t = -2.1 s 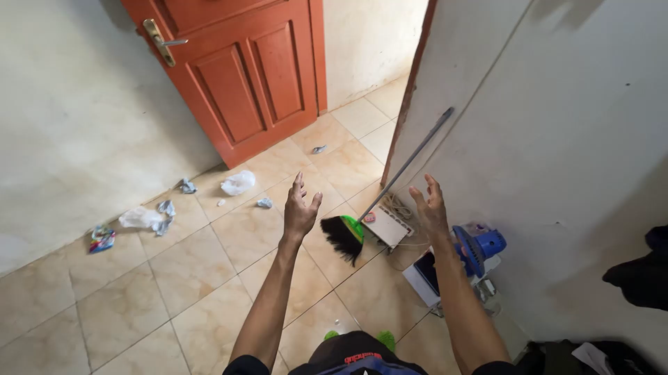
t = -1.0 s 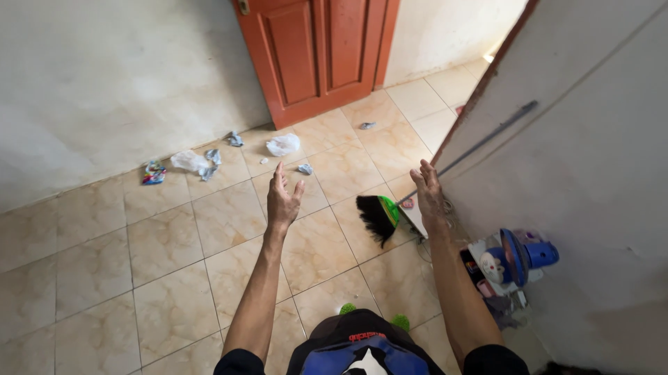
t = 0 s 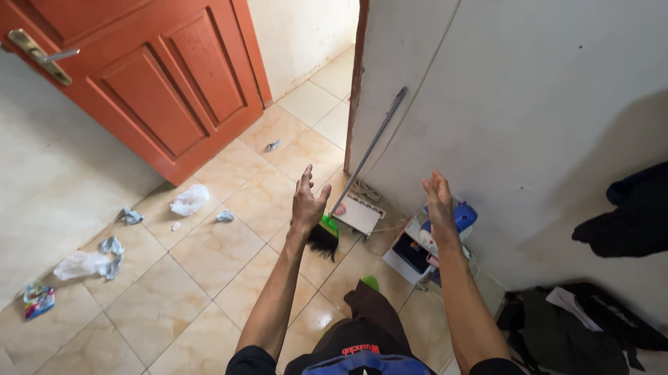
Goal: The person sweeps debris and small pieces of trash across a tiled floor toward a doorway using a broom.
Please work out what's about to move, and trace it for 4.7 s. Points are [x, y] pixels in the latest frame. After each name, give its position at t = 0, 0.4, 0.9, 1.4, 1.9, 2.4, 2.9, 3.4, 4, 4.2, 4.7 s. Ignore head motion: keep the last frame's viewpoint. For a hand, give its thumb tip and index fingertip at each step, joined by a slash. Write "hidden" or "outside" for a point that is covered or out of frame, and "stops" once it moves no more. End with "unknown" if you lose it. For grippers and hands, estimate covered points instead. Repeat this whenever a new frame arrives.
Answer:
green broom with black bristles: [355, 175] [355, 175] [355, 175] [372, 183] [345, 202] [333, 229] [327, 219] [314, 215] [341, 180] [350, 171] [333, 174]
left hand: [330, 186]/[308, 164] [359, 135]/[341, 117] [388, 124]/[377, 116] [378, 128]/[364, 121] [338, 154]/[328, 146] [352, 207]/[353, 199] [337, 199]/[331, 196] [324, 196]/[316, 193] [348, 164]/[343, 158] [356, 154]/[357, 149] [348, 154]/[349, 150]
right hand: [426, 181]/[434, 173] [425, 130]/[430, 128] [395, 120]/[401, 124] [394, 112]/[388, 120] [365, 127]/[365, 131] [349, 166]/[349, 182] [331, 174]/[329, 191] [317, 168]/[315, 178] [334, 149]/[333, 160] [355, 124]/[353, 136] [354, 124]/[349, 130]

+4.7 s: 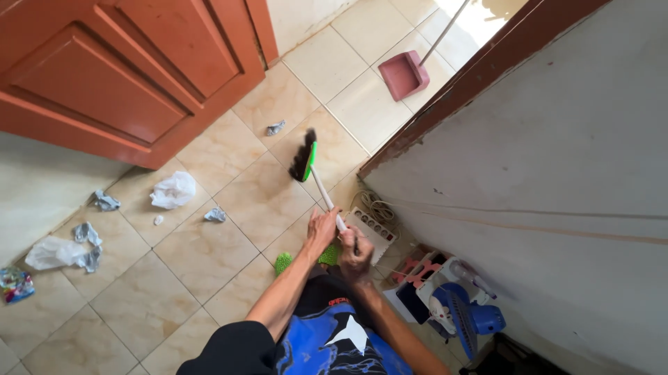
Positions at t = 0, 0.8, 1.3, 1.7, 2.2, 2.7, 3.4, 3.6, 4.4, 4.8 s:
green broom with black bristles: [322, 189] [263, 134] [230, 156] [223, 152] [170, 228] [161, 266] [118, 313] [137, 339] [253, 328] [284, 310]
crumpled gray wrapper: [274, 128] [261, 109] [274, 105] stops
crumpled silver-blue wrapper: [214, 215] [214, 215] [214, 215] [214, 215] [214, 215] [228, 202] [275, 166] stops
left hand: [339, 217]/[342, 208] [294, 178]/[294, 170] [266, 190]/[267, 180] [275, 183]/[272, 176] [236, 239]/[233, 234] [227, 272]/[227, 266] [194, 315]/[192, 304] [208, 331]/[204, 321] [296, 322]/[293, 314] [309, 314]/[305, 304]
right hand: [348, 230]/[341, 229] [285, 186]/[281, 194] [253, 179]/[245, 195] [257, 184]/[253, 201] [213, 255]/[221, 269] [181, 322]/[200, 332] outside [154, 374]/outside [239, 372]/outside outside

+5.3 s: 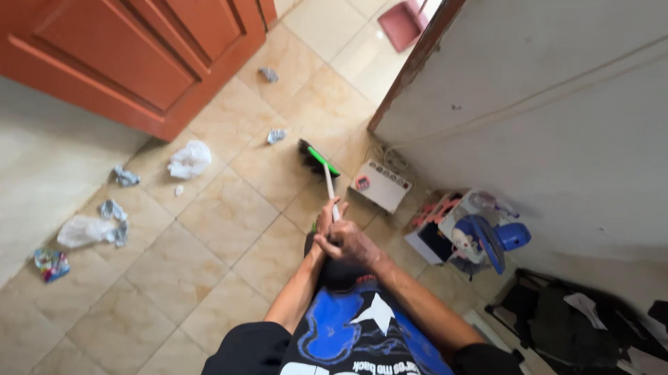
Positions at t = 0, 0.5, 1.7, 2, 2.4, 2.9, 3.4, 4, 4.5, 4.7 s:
green broom with black bristles: [330, 184] [371, 150] [398, 97] [390, 84] [404, 97] [361, 99] [339, 187] [307, 244] [317, 256] [314, 275]
left hand: [348, 203]/[338, 195] [364, 181]/[370, 174] [400, 139]/[399, 126] [399, 116]/[401, 111] [403, 127]/[406, 123] [382, 119]/[376, 121] [366, 186]/[355, 181] [337, 236]/[331, 235] [344, 259]/[333, 254] [351, 266]/[335, 255]
right hand: [317, 240]/[339, 245] [345, 188]/[349, 196] [403, 118]/[402, 133] [426, 105]/[416, 112] [412, 118]/[409, 132] [425, 109]/[415, 128] [364, 191]/[378, 201] [338, 275]/[355, 276] [340, 322]/[354, 321] [350, 297]/[366, 301]

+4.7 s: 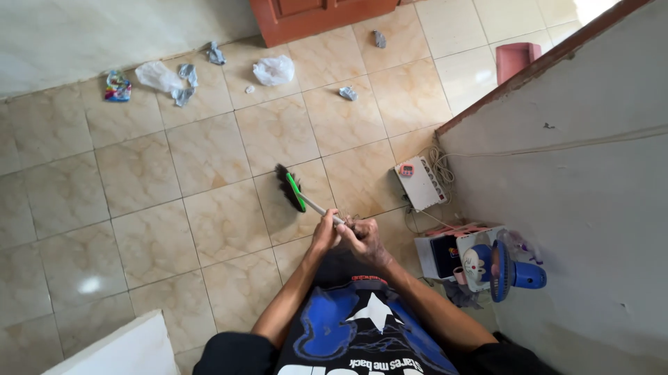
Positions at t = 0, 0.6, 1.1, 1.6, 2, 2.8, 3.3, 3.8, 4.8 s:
green broom with black bristles: [313, 205] [334, 220] [340, 222] [231, 241] [231, 222] [220, 182] [206, 164] [185, 119] [171, 77]
left hand: [345, 224]/[336, 208] [356, 240]/[345, 232] [355, 240]/[346, 230] [279, 248]/[270, 240] [258, 237]/[248, 227] [247, 202]/[245, 196] [239, 181]/[236, 175] [213, 149]/[212, 142] [213, 115]/[210, 107]
right hand: [340, 226]/[350, 239] [352, 278]/[367, 284] [336, 283]/[348, 287] [251, 271]/[262, 277] [205, 275]/[222, 279] [194, 228]/[204, 229] [214, 184]/[225, 199] [157, 148]/[173, 160] [165, 87]/[170, 105]

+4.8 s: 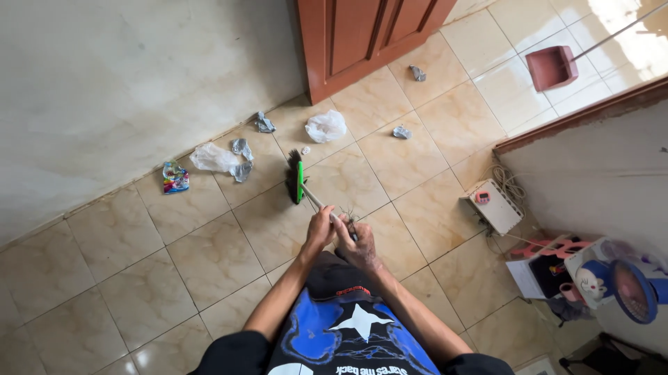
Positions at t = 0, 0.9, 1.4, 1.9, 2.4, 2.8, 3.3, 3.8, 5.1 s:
green broom with black bristles: [312, 197] [376, 167] [380, 161] [375, 161] [332, 168] [359, 158] [295, 188] [207, 234] [201, 227]
round crumpled white plastic bag: [326, 126] [326, 126] [326, 126] [326, 126] [326, 126] [392, 77] [433, 73] stops
small white scrap: [306, 150] [306, 150] [306, 150] [306, 150] [306, 150] [372, 126] [396, 116] stops
crumpled silver wrapper: [241, 171] [241, 171] [241, 171] [241, 171] [241, 171] [241, 171] [241, 171] [176, 185] [228, 136]
left hand: [343, 217]/[334, 208] [389, 197]/[383, 184] [392, 190]/[383, 177] [387, 184]/[381, 181] [357, 180]/[348, 174] [366, 180]/[357, 172] [325, 205]/[314, 196] [259, 238]/[248, 240] [235, 258]/[223, 241]
right hand: [337, 222]/[343, 237] [368, 201]/[380, 208] [386, 212]/[387, 195] [383, 200]/[386, 194] [360, 186]/[360, 193] [347, 193]/[349, 199] [301, 205]/[303, 207] [228, 248]/[231, 261] [183, 292]/[197, 291]

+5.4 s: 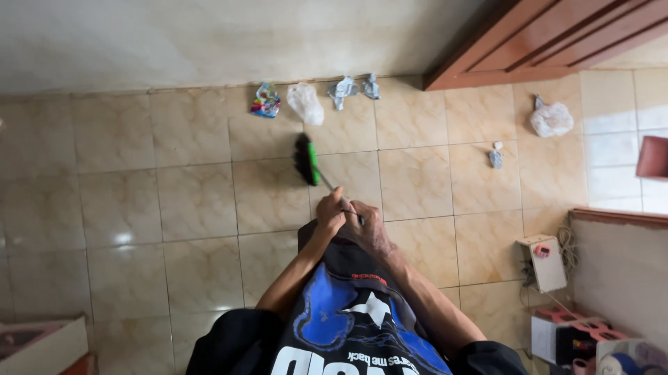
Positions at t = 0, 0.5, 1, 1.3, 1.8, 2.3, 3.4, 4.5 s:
green broom with black bristles: [325, 180] [302, 190] [287, 187] [207, 185] [242, 166] [201, 154] [85, 100] [35, 70]
left hand: [353, 198]/[344, 196] [324, 221]/[316, 203] [299, 207]/[292, 198] [251, 204]/[246, 200] [268, 191]/[263, 178] [224, 169]/[237, 161] [142, 143]/[133, 127] [91, 98]/[101, 99]
right hand: [344, 205]/[350, 213] [303, 236]/[312, 240] [233, 232]/[241, 231] [201, 221]/[212, 228] [189, 206]/[197, 208] [188, 174]/[193, 179] [10, 121]/[23, 129] outside

